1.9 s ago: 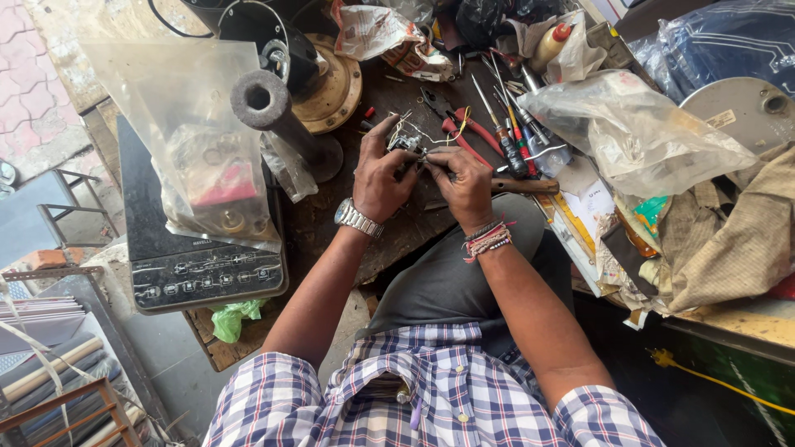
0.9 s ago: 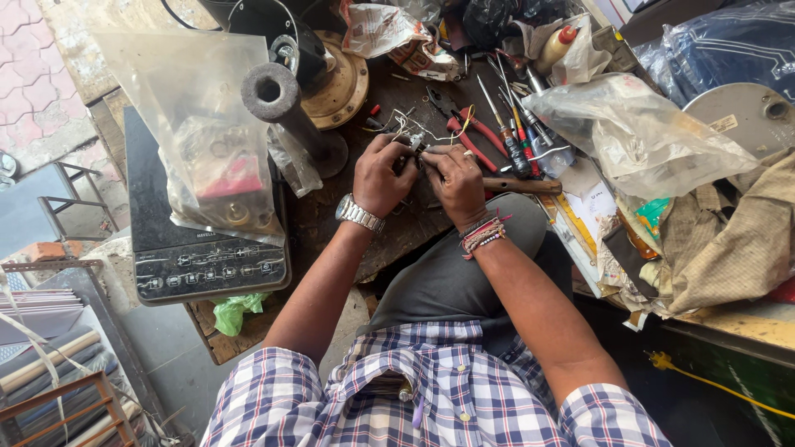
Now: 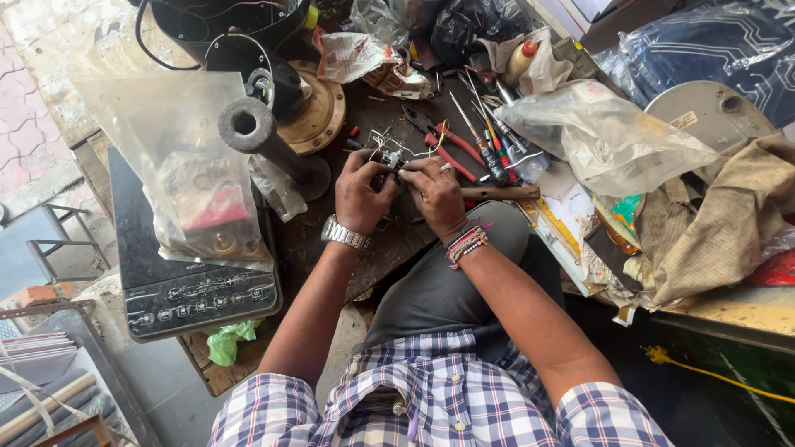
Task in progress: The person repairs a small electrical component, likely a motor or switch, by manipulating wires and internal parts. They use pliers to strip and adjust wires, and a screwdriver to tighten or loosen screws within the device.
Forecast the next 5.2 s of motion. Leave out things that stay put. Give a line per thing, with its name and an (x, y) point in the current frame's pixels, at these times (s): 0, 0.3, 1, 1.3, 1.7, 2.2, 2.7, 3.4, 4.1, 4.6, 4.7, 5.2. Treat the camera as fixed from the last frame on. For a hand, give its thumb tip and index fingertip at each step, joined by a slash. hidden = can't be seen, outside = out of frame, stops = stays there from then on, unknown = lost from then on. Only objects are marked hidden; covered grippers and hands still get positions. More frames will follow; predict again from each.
right hand: (410, 183)/(401, 173) (408, 182)/(402, 173) (409, 179)/(401, 168) (406, 176)/(405, 169) (406, 177)/(404, 169) (406, 179)/(402, 171) (406, 181)/(402, 172) (412, 167)/(413, 160) (402, 172)/(405, 168) stops

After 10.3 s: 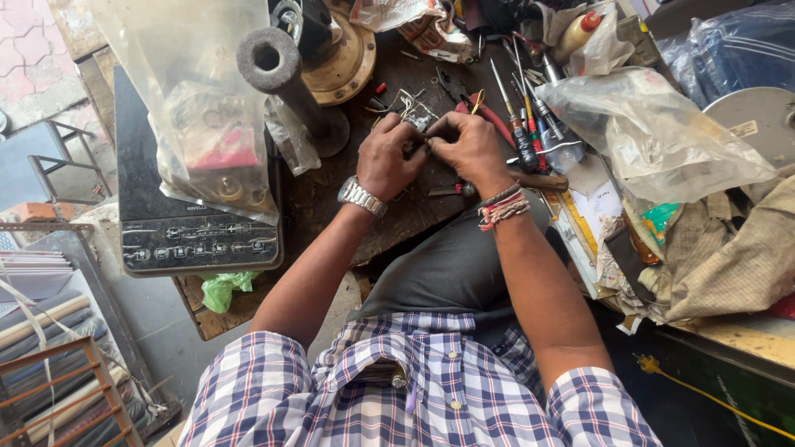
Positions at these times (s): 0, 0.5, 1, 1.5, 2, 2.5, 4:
left hand: (424, 148)/(415, 140) (417, 144)/(410, 130) (407, 129)/(372, 82) (426, 138)/(414, 105) (420, 134)/(415, 110) stops

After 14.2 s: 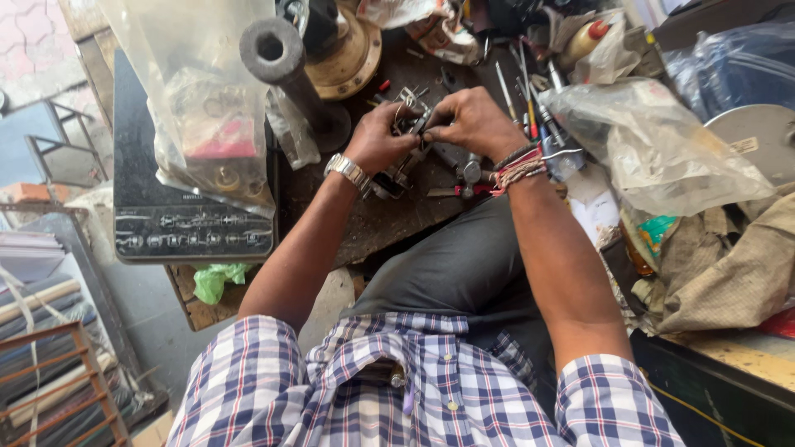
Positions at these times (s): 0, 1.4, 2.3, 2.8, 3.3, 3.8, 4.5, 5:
small electric motor with wires: (400, 151) (406, 151) (412, 153) (410, 150) (407, 151) (408, 153) (416, 131) (412, 131)
beige cloth rag: (728, 263) (728, 263) (728, 263) (728, 263) (743, 259) (726, 255) stops
left hand: (417, 141)/(417, 115) (428, 139)/(421, 109) (431, 137)/(428, 112) (429, 136)/(428, 111) (425, 135)/(423, 112) (427, 134)/(426, 111) (434, 120)/(428, 93) (432, 117)/(425, 88)
right hand: (428, 138)/(428, 127) (437, 133)/(437, 119) (462, 171)/(466, 159) (558, 315)/(562, 310) (685, 306)/(718, 288) (572, 315)/(618, 298) (572, 271)/(581, 262) (506, 54)/(508, 41)

